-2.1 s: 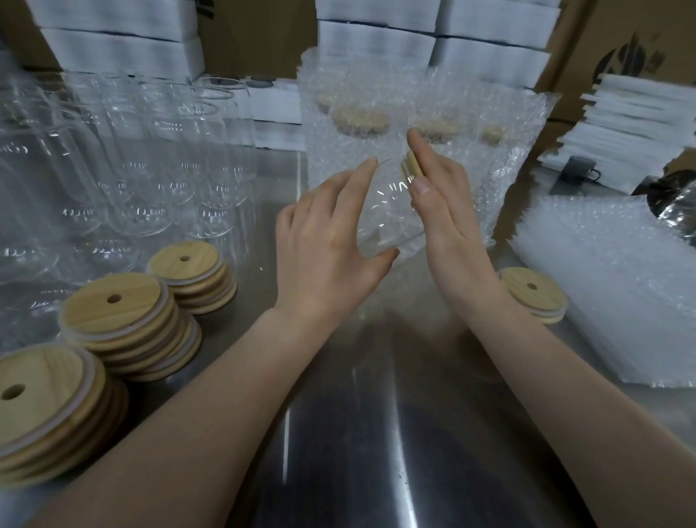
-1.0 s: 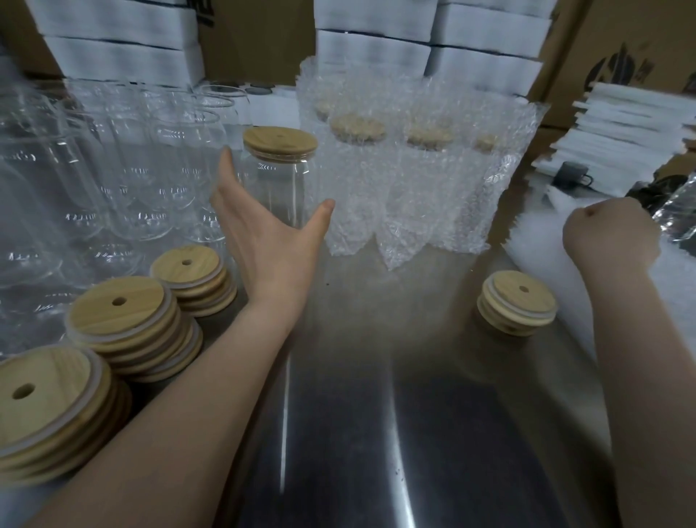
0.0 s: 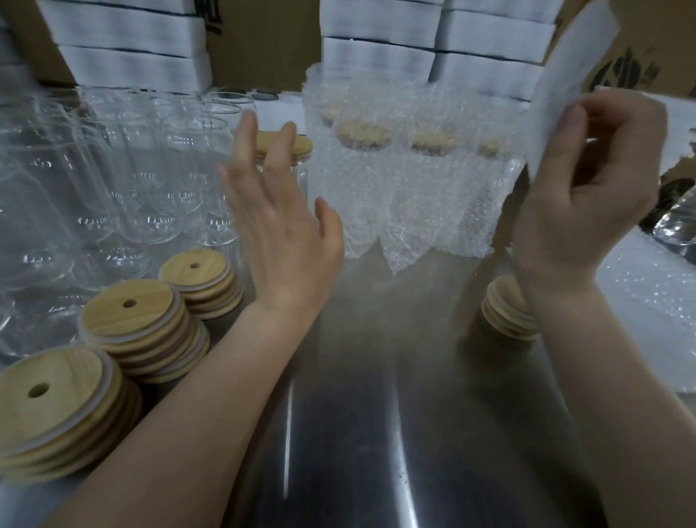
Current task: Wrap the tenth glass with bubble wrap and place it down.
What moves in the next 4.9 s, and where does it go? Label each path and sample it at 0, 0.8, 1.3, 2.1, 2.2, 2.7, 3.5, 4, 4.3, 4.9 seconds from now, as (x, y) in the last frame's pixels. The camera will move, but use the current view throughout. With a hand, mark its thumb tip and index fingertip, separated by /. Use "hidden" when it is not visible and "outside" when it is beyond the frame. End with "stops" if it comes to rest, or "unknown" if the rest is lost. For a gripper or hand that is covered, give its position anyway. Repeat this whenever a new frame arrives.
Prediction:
glass with wooden lid: (280, 205) (280, 205) (280, 205) (280, 205) (280, 205) (280, 205) (280, 205) (280, 205) (277, 201) (422, 187)
bubble wrap bag: (571, 93) (445, 199) (418, 192) (403, 215) (392, 221) (381, 238) (395, 238) (406, 249) (412, 255) (423, 265)
left hand: (318, 204)/(289, 134) (386, 294)/(384, 222) (372, 245)/(364, 237) (414, 269)/(385, 232) (406, 266)/(385, 229) (374, 255)/(377, 232) (366, 259)/(372, 263) unknown
right hand: (593, 113)/(571, 115) (459, 199)/(456, 199) (423, 209)/(414, 213) (395, 237)/(398, 245) (395, 232)/(397, 242) (383, 244)/(397, 244) (414, 213)/(394, 204) (236, 202)/(283, 117) (252, 197)/(288, 133) (442, 148)/(463, 101)

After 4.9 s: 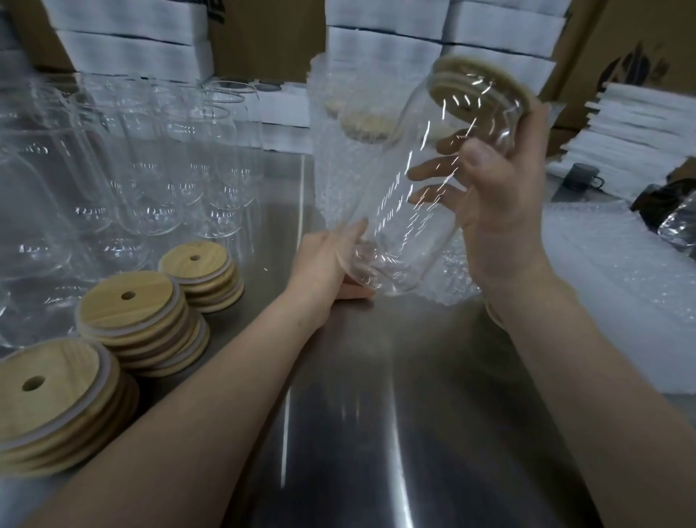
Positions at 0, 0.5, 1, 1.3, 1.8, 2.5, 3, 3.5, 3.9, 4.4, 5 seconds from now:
glass with wooden lid: (433, 180) (442, 170) (433, 161) (440, 156) (442, 176) (473, 158) (490, 150) (476, 148) (463, 159) (461, 176) (452, 192)
bubble wrap bag: (430, 261) (423, 262) (419, 258) (421, 255) (417, 267) (429, 269) (434, 274) (434, 276) (407, 285) (395, 308) (393, 325)
left hand: (364, 221)/(371, 244) (365, 248)/(369, 244) (388, 263)/(375, 213) (377, 250)/(382, 222) (363, 202)/(371, 206) (387, 236)/(378, 177) (400, 236)/(406, 236) (400, 251)/(389, 244) (385, 225)/(366, 219) (383, 197)/(388, 220) (412, 229)/(398, 203)
right hand: (454, 140)/(475, 92) (453, 133)/(508, 95) (441, 138)/(508, 97) (441, 138)/(513, 93) (437, 154)/(492, 102) (494, 116)/(554, 110) (523, 115)/(564, 127) (510, 119)/(557, 125) (483, 125)/(540, 116) (480, 123)/(530, 110) (457, 133)/(503, 121)

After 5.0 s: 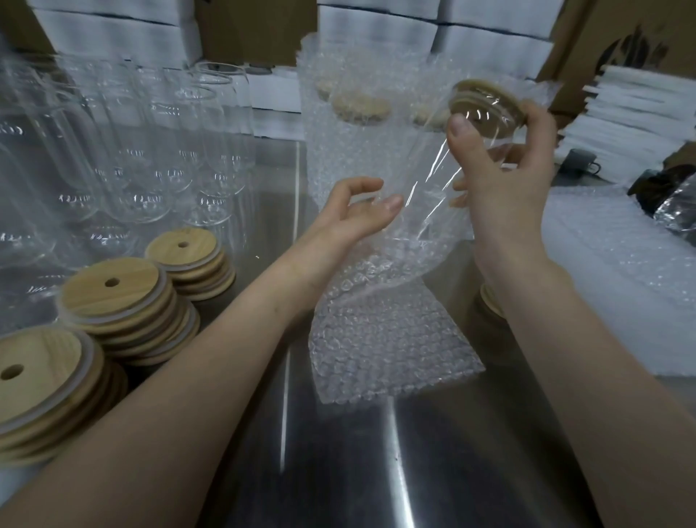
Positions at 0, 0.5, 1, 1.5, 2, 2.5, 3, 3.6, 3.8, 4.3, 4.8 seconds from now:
glass with wooden lid: (446, 174) (459, 170) (446, 178) (427, 188) (421, 184) (405, 188) (414, 175) (382, 195) (372, 205) stops
bubble wrap bag: (386, 310) (393, 301) (396, 308) (384, 291) (386, 271) (380, 233) (393, 213) (374, 216) (369, 219) (378, 200) (374, 196)
left hand: (405, 212)/(392, 186) (380, 222)/(390, 212) (384, 214)/(390, 214) (398, 192)/(365, 176) (422, 230)/(374, 171) (420, 228)/(349, 121) (402, 253)/(384, 205) (393, 252)/(354, 191) (385, 256)/(358, 191) (359, 211)/(354, 172) (356, 159)/(349, 125)
right hand: (451, 111)/(499, 98) (468, 112)/(513, 105) (454, 120)/(503, 106) (429, 132)/(469, 115) (425, 131)/(468, 106) (395, 151)/(439, 108) (402, 144)/(452, 99) (375, 170)/(408, 134) (389, 160)/(397, 137) (455, 157)/(479, 88) (427, 149)/(419, 149)

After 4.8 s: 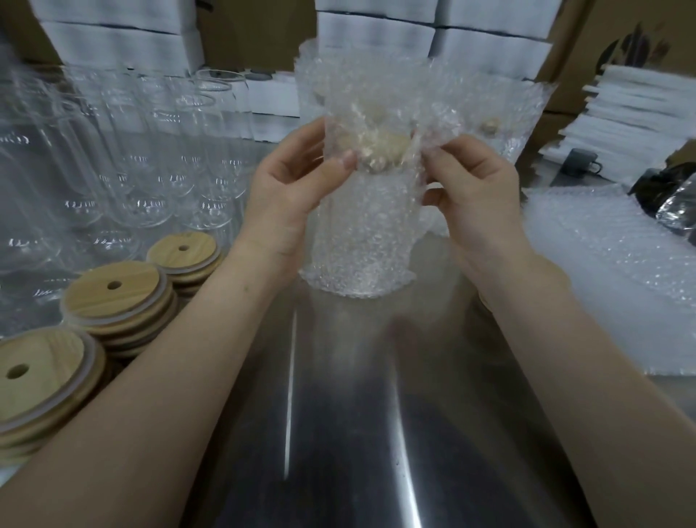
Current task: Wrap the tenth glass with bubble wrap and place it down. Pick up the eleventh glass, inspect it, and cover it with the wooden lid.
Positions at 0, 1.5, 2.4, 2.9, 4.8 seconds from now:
glass with wooden lid: (368, 209) (338, 194) (288, 142) (279, 124) (284, 116)
bubble wrap bag: (370, 198) (340, 203) (287, 131) (280, 118) (284, 110)
left hand: (350, 163)/(344, 129) (347, 186)/(335, 149) (314, 105)/(260, 95) (301, 93)/(250, 83) unknown
right hand: (421, 152)/(413, 152) (307, 149)/(329, 140) (331, 211)/(316, 222) (332, 219)/(314, 221) (286, 163)/(263, 132)

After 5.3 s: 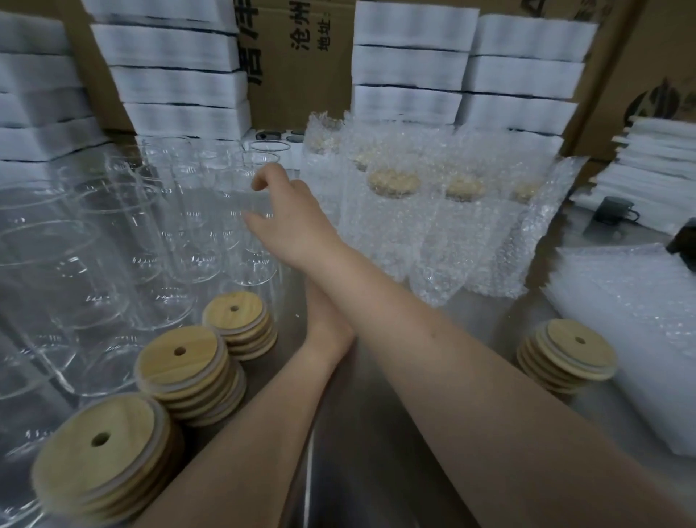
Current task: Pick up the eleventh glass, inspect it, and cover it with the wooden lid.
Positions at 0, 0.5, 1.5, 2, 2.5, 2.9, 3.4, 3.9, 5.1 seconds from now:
clear glass without lid: (250, 225) (344, 221) (401, 263) (407, 262) (424, 267) (393, 278) (385, 266) (416, 276) (398, 274)
right hand: (245, 213)/(254, 192) (330, 196)/(352, 188) (435, 252)/(408, 248) (423, 258)/(424, 248) (408, 264)/(443, 239) (433, 259)/(417, 237) (403, 261)/(385, 263) (412, 283)/(427, 249) (417, 287)/(399, 275)

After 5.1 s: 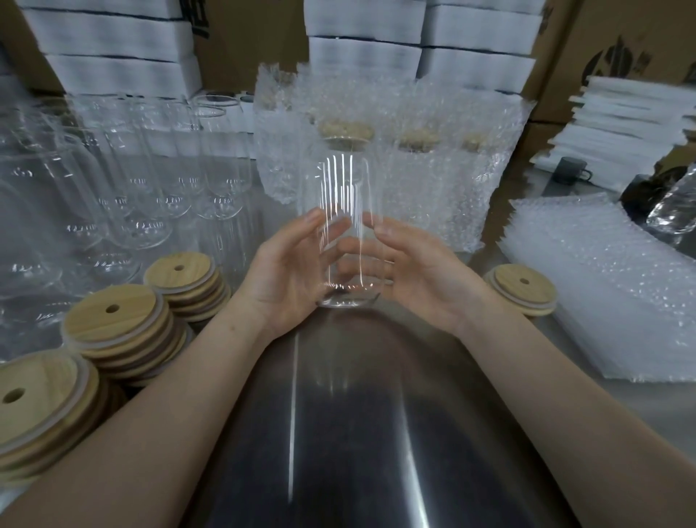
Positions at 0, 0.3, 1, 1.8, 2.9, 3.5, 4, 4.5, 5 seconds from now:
clear glass without lid: (346, 221) (361, 228) (344, 221) (359, 218) (358, 233) (373, 239) (371, 250) (361, 238) (358, 238)
left hand: (337, 216)/(357, 211) (330, 226)/(324, 210) (358, 244)/(337, 207) (379, 272)/(350, 202) (383, 274)/(354, 193) (368, 283)/(358, 194) (351, 277)/(358, 202) (346, 278)/(345, 203) (352, 282)/(342, 201)
right hand: (365, 233)/(348, 224) (359, 247)/(372, 215) (384, 227)/(377, 188) (366, 247)/(380, 190) (402, 199)/(373, 204) (412, 200)/(374, 218) (371, 225)/(379, 229) (370, 275)/(364, 214) (407, 221)/(373, 211)

